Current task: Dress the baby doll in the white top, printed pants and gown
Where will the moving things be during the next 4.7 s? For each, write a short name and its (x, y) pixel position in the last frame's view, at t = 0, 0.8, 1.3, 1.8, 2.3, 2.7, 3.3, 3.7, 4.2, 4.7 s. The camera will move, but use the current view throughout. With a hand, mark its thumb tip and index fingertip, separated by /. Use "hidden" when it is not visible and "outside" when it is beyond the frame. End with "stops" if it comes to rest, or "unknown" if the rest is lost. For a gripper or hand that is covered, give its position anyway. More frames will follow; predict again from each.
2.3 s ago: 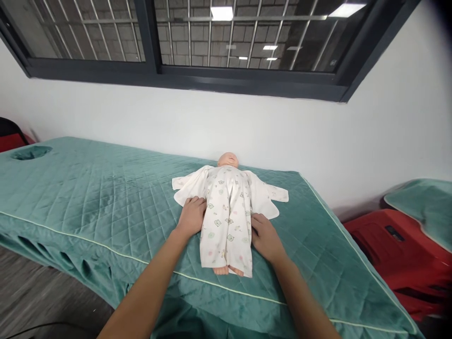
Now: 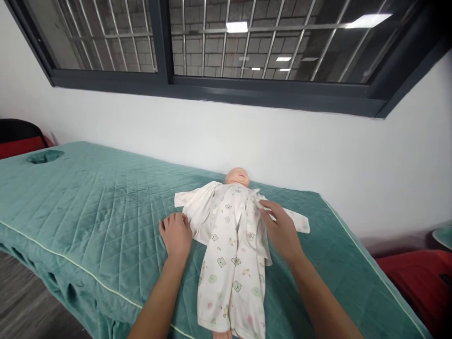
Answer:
white printed baby jacket: (249, 217) (234, 216) (237, 215) (238, 216) (237, 217) stops
left hand: (184, 218)/(186, 218) (218, 190)/(220, 190) (236, 184)/(236, 189) (240, 181)/(241, 183) (238, 185)/(239, 184) (242, 185)/(240, 181) (237, 188)/(242, 185) (237, 186)/(243, 187) (235, 186)/(241, 188) (229, 185)/(231, 182)
right hand: (262, 207)/(259, 202) (245, 190)/(249, 191) (248, 190)/(247, 193) (245, 182)/(243, 186) (242, 184)/(240, 184) (237, 191)/(238, 188) (245, 187)/(246, 187) (245, 189)/(242, 188) (242, 188)/(238, 185) (243, 192)/(239, 188)

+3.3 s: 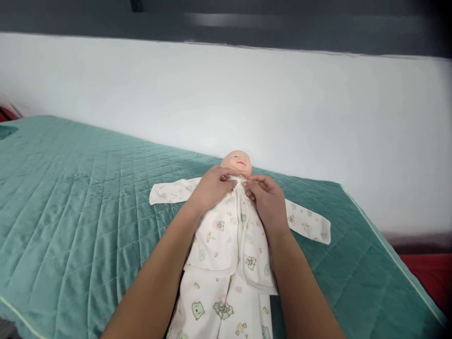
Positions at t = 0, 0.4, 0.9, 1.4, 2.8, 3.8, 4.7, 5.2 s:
left hand: (235, 182)/(243, 178) (236, 180)/(245, 180) (234, 179)/(242, 181) (223, 179)/(228, 174) (235, 185)/(241, 184) (243, 198)/(243, 202) (243, 201)/(241, 189) (237, 203)/(235, 195)
right hand: (248, 181)/(249, 180) (247, 184)/(243, 183) (243, 184)/(237, 178) (245, 189)/(239, 182) (240, 198)/(234, 186) (249, 205)/(244, 205) (234, 209)/(238, 197) (239, 217)/(243, 209)

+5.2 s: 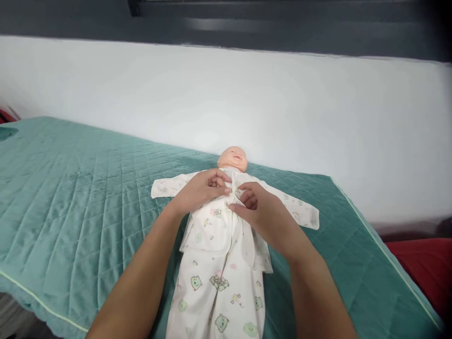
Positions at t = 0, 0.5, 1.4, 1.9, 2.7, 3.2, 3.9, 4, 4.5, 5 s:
left hand: (232, 190)/(231, 184) (230, 212)/(227, 213) (231, 208)/(228, 208) (235, 214)/(232, 209) (221, 214)/(225, 204) (216, 214)/(223, 206) (203, 186)/(201, 187) (199, 218)/(197, 223) (153, 221)/(154, 205) (149, 191)/(157, 179)
right hand: (234, 203)/(238, 197) (235, 207)/(252, 226) (235, 200)/(236, 223) (235, 200)/(235, 214) (227, 213)/(227, 199) (225, 214)/(223, 199) (245, 196)/(244, 180) (232, 219)/(235, 190) outside/(282, 308) (298, 228)/(302, 214)

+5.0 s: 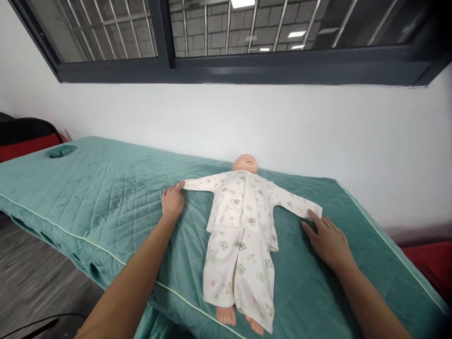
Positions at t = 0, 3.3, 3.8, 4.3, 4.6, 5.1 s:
printed baby pants: (239, 273) (241, 269) (241, 270) (239, 269) (239, 263) (237, 266)
left hand: (180, 190)/(184, 181) (224, 312)/(229, 298) (219, 311)/(222, 287) (212, 312)/(211, 287) (216, 314)/(215, 299) (210, 316)/(211, 308)

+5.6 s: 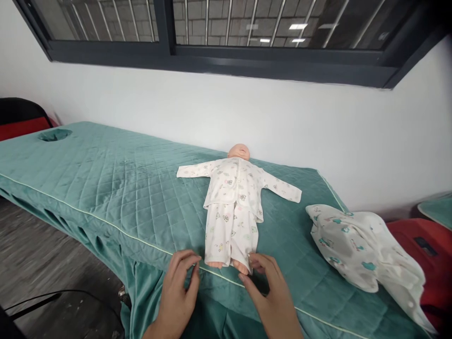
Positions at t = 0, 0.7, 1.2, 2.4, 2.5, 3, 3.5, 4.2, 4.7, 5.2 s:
white printed baby jacket: (235, 184) (235, 184) (235, 184) (238, 194) (237, 195) (237, 191) stops
left hand: (196, 266)/(204, 258) (230, 267)/(239, 261) (213, 191)/(218, 185) (237, 159)/(245, 158) (237, 159)/(245, 158) (236, 167)/(244, 167) (242, 169)/(243, 169) (241, 175)/(240, 179) (239, 184)/(241, 182) (238, 174)/(235, 175)
right hand: (246, 269)/(249, 257) (258, 277)/(255, 280) (269, 215)/(266, 211) (247, 161)/(241, 161) (246, 161)/(240, 161) (251, 169)/(247, 168) (247, 171)/(243, 169) (245, 180)/(246, 165) (241, 182)/(243, 166) (247, 177)/(248, 177)

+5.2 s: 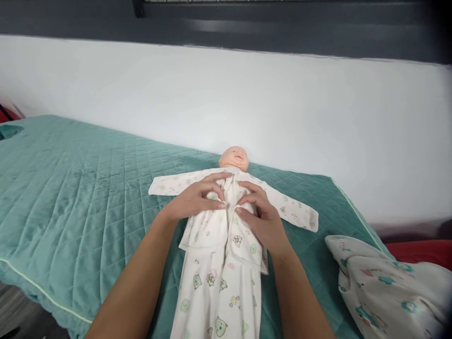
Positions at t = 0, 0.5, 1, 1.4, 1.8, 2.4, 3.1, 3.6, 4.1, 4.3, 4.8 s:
white printed baby jacket: (227, 218) (228, 210) (230, 207) (230, 206) (229, 205) (192, 198) (192, 202) (193, 202) (191, 203) (192, 206) (273, 213)
baby doll: (233, 179) (233, 179) (233, 179) (233, 179) (233, 179) (233, 179) (242, 176) (246, 178) (238, 181) stops
left hand: (227, 203)/(223, 202) (211, 179)/(207, 181) (193, 173)/(193, 168) (196, 174)/(199, 170) (184, 174)/(188, 170) (186, 172)/(187, 173) (178, 176)/(185, 169) (176, 179)/(181, 170) (181, 182)/(185, 170) (181, 184)/(184, 171) (267, 191)/(267, 187)
right hand: (241, 206)/(243, 206) (257, 193)/(262, 188) (279, 196)/(274, 186) (262, 190)/(257, 181) (278, 190)/(272, 186) (197, 181)/(194, 175) (199, 180)/(197, 175) (201, 177)/(199, 173) (238, 163)/(234, 161) (268, 187)/(263, 180) (286, 193)/(282, 187)

